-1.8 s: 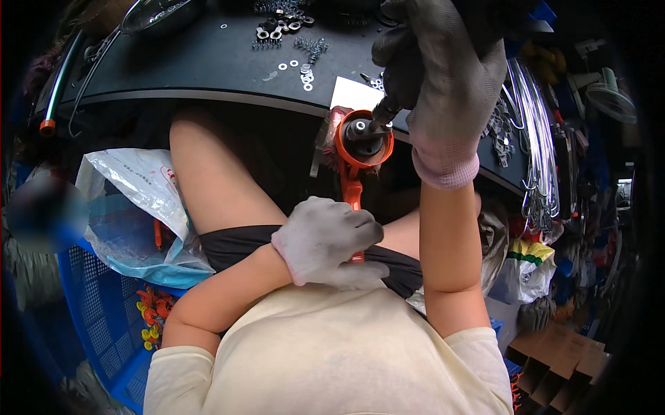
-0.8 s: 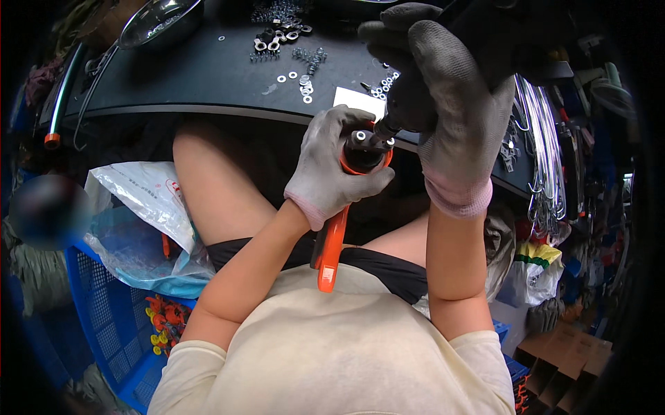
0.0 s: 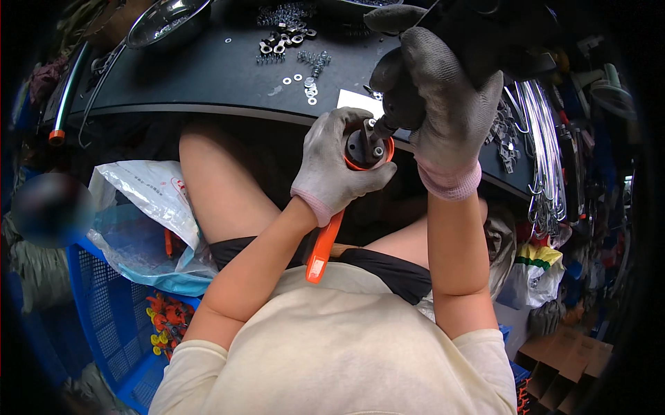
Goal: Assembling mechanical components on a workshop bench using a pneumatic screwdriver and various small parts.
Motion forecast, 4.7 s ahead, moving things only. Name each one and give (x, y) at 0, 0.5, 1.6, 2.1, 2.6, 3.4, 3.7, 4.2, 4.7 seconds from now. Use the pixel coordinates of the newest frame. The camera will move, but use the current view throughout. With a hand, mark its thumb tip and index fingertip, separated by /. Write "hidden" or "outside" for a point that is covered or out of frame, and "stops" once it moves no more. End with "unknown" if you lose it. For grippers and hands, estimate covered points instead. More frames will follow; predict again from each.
black pneumatic screwdriver: (457, 57) (464, 68) (448, 34) (470, 48) (471, 55) (484, 60) (520, 64) (570, 153) (556, 219)
orange caulking gun handle: (326, 233) (321, 236) (331, 221) (331, 221) (333, 232) (384, 225) stops
orange cup-shaped collar: (369, 148) (371, 150) hidden (383, 152) (373, 148) (370, 148) (374, 145) (368, 149) (394, 157)
left hand: (390, 170)/(365, 127) (380, 170)/(363, 127) (420, 127)/(400, 65) (383, 156)/(378, 99) (390, 176)/(368, 128) (387, 174)/(364, 120) (387, 180)/(365, 120) (373, 184)/(351, 118) (358, 167)/(365, 141)
right hand: (413, 40)/outside (449, 36)/(445, 19) (521, 51)/(506, 18) (428, 50)/(409, 16) (407, 60)/(410, 25) (456, 45)/(435, 21) (512, 49)/(480, 21) (599, 150)/(589, 87) (569, 225)/(576, 171)

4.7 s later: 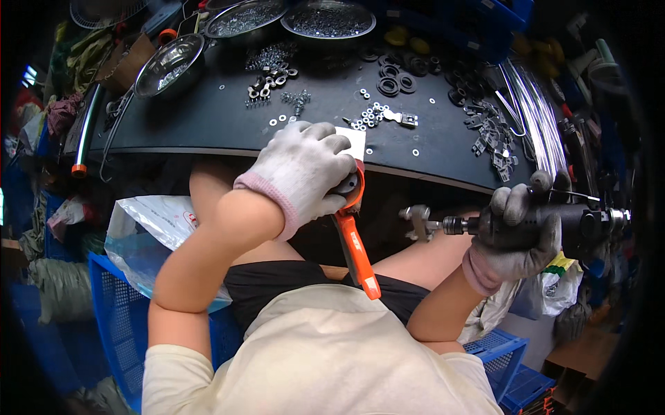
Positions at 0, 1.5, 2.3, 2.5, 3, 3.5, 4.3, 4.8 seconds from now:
black pneumatic screwdriver: (540, 225) (517, 230) (501, 222) (499, 218) (497, 213) (486, 204) (479, 199) (476, 200)
orange cup-shaped collar: (348, 187) hidden (205, 82) (202, 87) (195, 99) (207, 101) (203, 90) (183, 115)
black threaded flange plug: (346, 183) hidden (202, 82) (199, 87) (190, 99) (197, 104) (207, 112) (207, 112)
black spacer ring: hidden hidden hidden hidden hidden hidden (188, 92) (167, 122)
left hand: (335, 196)/(339, 172) (244, 100)/(276, 84) (210, 98)/(217, 69) (206, 96)/(233, 76) (198, 107)/(200, 76) (192, 112)/(205, 85) (206, 105)/(192, 72) (181, 127)/(180, 108)
right hand: (555, 230)/(560, 167) (529, 226)/(538, 186) (513, 213)/(517, 178) (510, 211)/(512, 174) (505, 205)/(507, 172) (492, 194)/(495, 163) (481, 187)/(484, 160) (480, 190)/(480, 161)

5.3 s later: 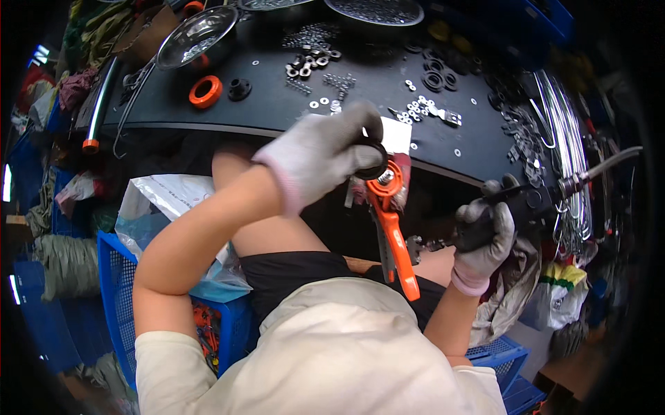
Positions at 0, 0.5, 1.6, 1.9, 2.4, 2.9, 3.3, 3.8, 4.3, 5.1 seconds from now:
black pneumatic screwdriver: (499, 216) (507, 237) (526, 256) (525, 257) (519, 253) (514, 247) (512, 251) (536, 280) (532, 224) (494, 132)
orange cup-shaped collar: (206, 91) (206, 91) (212, 92) (190, 84) (384, 170) (389, 175) stops
black threaded flange plug: hidden hidden hidden hidden hidden hidden hidden hidden (486, 30) (456, 182)
black spacer ring: (369, 159) (387, 178) stops
left hand: (364, 153)/(368, 138) (382, 184)/(382, 141) (221, 96)/(204, 76) (161, 82)/(187, 63) (392, 200)/(367, 135) (391, 207)/(364, 140) (460, 74)/(465, 56) (472, 52)/(477, 42) (491, 40)/(486, 22) (419, 271)/(421, 234)
right hand: (505, 209)/(508, 178) (516, 231)/(519, 197) (533, 257)/(537, 212) (536, 257)/(540, 216) (532, 250)/(533, 211) (526, 245)/(526, 207) (523, 253)/(524, 212) (552, 276)/(558, 244) (537, 213)/(541, 189) (477, 191)/(456, 135)

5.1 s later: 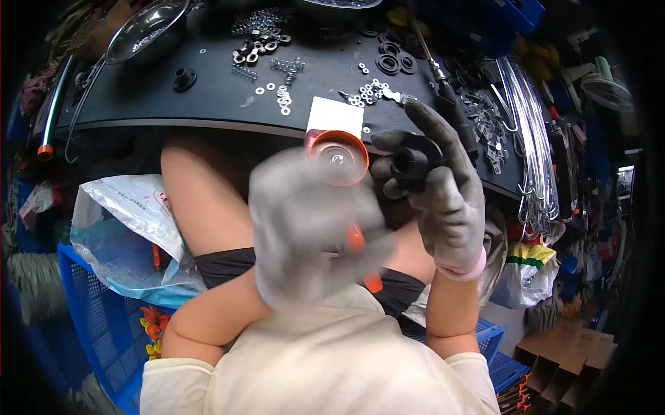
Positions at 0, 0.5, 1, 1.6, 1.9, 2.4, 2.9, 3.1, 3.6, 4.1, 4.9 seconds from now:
black pneumatic screwdriver: (457, 119) (457, 119) (457, 119) (457, 119) (457, 119) (457, 119) (457, 119) (457, 119) (457, 119) (457, 119) (519, 130)
orange caulking gun handle: (359, 244) (359, 244) (359, 244) (359, 244) (332, 253) (339, 253) (332, 250) (338, 249) stops
orange cup-shaped collar: (339, 159) (339, 159) (344, 172) stops
black threaded flange plug: (414, 163) (407, 144) (356, 145) (373, 139) (362, 138) (338, 157) (340, 163) stops
left hand: (378, 262)/(377, 222) (352, 279)/(345, 216) (359, 201)/(343, 139) (358, 209)/(348, 135) (357, 198)/(347, 135) (360, 197)/(345, 131) (365, 198)/(345, 135) (361, 198)/(344, 129) (366, 197)/(344, 133) (362, 195)/(343, 132) (359, 204)/(341, 135)
right hand: (439, 171)/(412, 112) (420, 156)/(422, 119) (362, 190)/(380, 126) (385, 179)/(402, 121) (378, 180)/(384, 120) (366, 178)/(356, 162) (374, 199)/(348, 180) (375, 191)/(345, 173) (394, 206)/(348, 174) (408, 161)/(371, 140) (559, 105)/(528, 66)

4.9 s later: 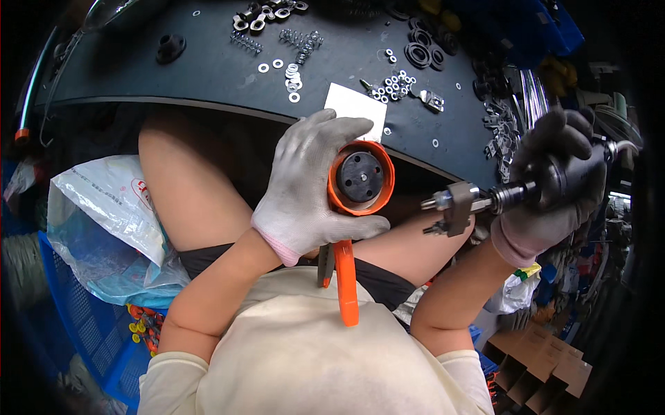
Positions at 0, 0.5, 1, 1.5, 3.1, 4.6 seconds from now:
black pneumatic screwdriver: (556, 178) (525, 134) (517, 90) (517, 123) (494, 70) (541, 148)
orange caulking gun handle: (345, 265) (346, 266) (345, 264) (362, 257) (363, 242) (366, 251)
orange cup-shaped collar: (361, 177) (365, 177) (369, 170) (373, 165) (369, 168) (370, 161)
black threaded flange plug: (361, 176) (361, 176) (361, 176) (357, 175) hidden (344, 190)
left hand: (369, 215)/(362, 137) (367, 207)/(367, 138) (372, 201)/(365, 133) (381, 193)/(364, 128) (422, 131)/(418, 104) (379, 196)/(368, 127)
right hand: (601, 172)/(582, 118) (576, 117)/(543, 63) (574, 85)/(545, 22) (572, 95)/(534, 38) (581, 75)/(600, 65) (573, 169)/(550, 53)

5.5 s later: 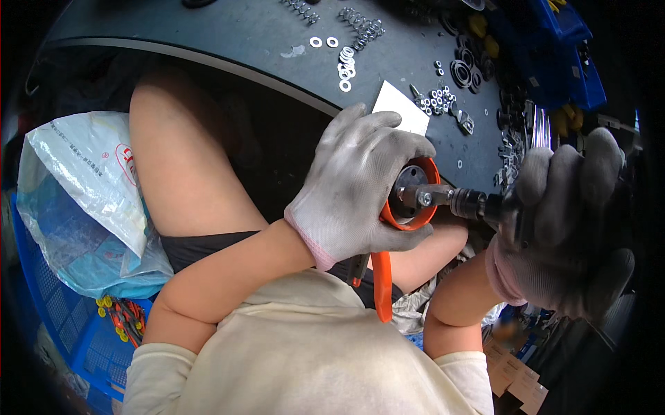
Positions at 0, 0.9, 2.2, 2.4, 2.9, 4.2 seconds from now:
black pneumatic screwdriver: (561, 223) (592, 214) (492, 139) (486, 133) (483, 166) (483, 166)
orange caulking gun handle: (381, 272) (384, 262) (384, 247) (384, 247) (360, 234) (321, 243)
orange cup-shaped collar: (409, 193) (400, 171) (405, 159) (405, 159) (387, 159) (352, 164)
black threaded flange plug: (408, 191) (446, 301) (404, 157) (404, 157) (385, 157) (350, 163)
left hand: (410, 220)/(422, 155) (404, 203)/(417, 147) (315, 171)/(319, 148) (331, 174)/(334, 151) (348, 168)/(369, 151) (306, 49)/(300, 15)

